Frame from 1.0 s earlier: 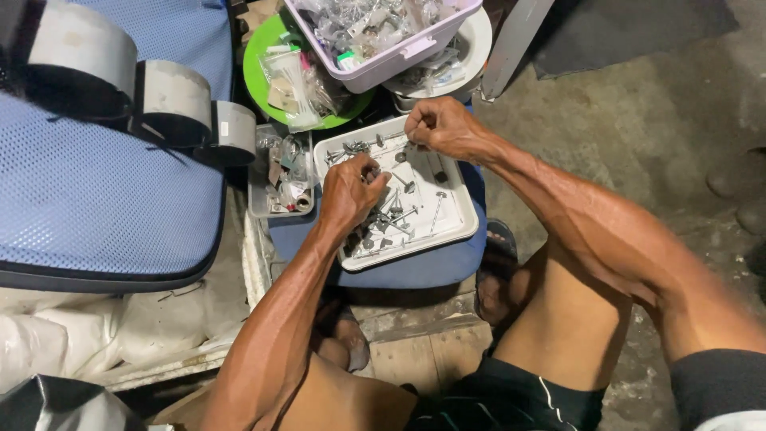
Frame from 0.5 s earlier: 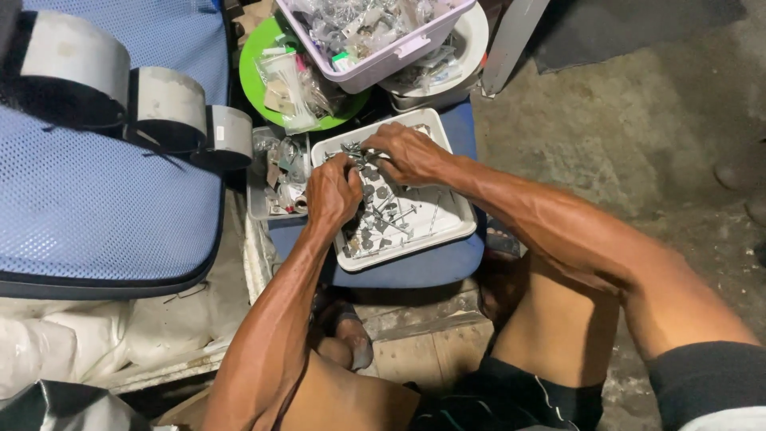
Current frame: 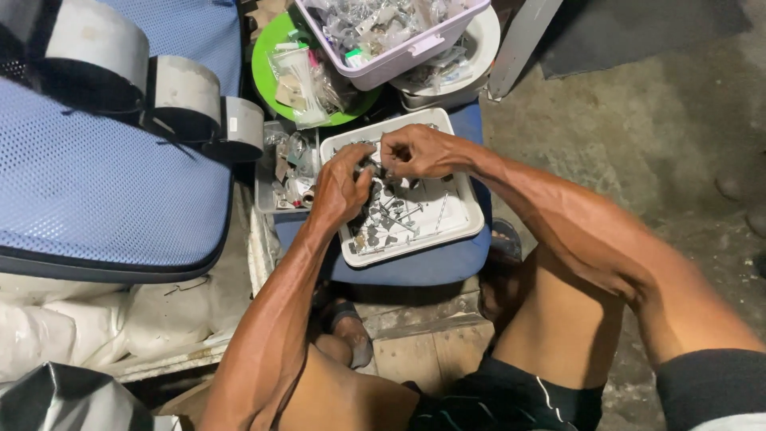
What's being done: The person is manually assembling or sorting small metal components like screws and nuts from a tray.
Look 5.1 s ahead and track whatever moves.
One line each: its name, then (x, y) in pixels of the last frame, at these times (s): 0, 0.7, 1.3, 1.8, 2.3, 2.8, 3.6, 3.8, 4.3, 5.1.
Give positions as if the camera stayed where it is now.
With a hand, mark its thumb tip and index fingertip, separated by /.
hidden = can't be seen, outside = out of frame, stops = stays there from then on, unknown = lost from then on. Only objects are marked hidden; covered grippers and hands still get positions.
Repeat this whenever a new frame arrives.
metal roofing nail: (379, 163) (399, 175) (398, 166) (434, 138) (444, 128) hidden hidden hidden hidden hidden
metal roofing nail: hidden hidden hidden hidden hidden (407, 157) (400, 159) (404, 152) (393, 140) (388, 140)
left hand: (365, 168)/(374, 152) (392, 186)/(395, 186) (398, 178)/(388, 172) (432, 185)/(431, 183) (441, 176)/(439, 179) (392, 158)/(394, 157) (388, 162)/(392, 161) (396, 160)/(398, 159) (375, 156)/(380, 153) (378, 164)/(378, 153)
right hand: (391, 168)/(395, 168) (401, 176)/(399, 173) (409, 160)/(410, 160) (433, 139)/(438, 132) (445, 130)/(445, 127) (427, 152)/(419, 152) (411, 161)/(406, 155) (411, 165)/(402, 153) (424, 146)/(410, 143) (421, 154)/(418, 140)

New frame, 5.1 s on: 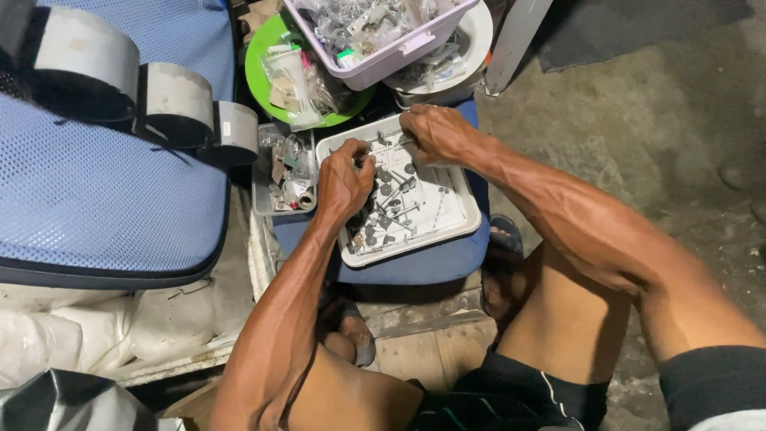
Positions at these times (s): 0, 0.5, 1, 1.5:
left hand: (373, 163)/(373, 152) (389, 163)/(391, 160) (385, 169)/(385, 166) (407, 164)/(400, 154)
right hand: (417, 151)/(414, 138) (405, 141)/(401, 137) (389, 159)/(392, 159) (405, 148)/(404, 149)

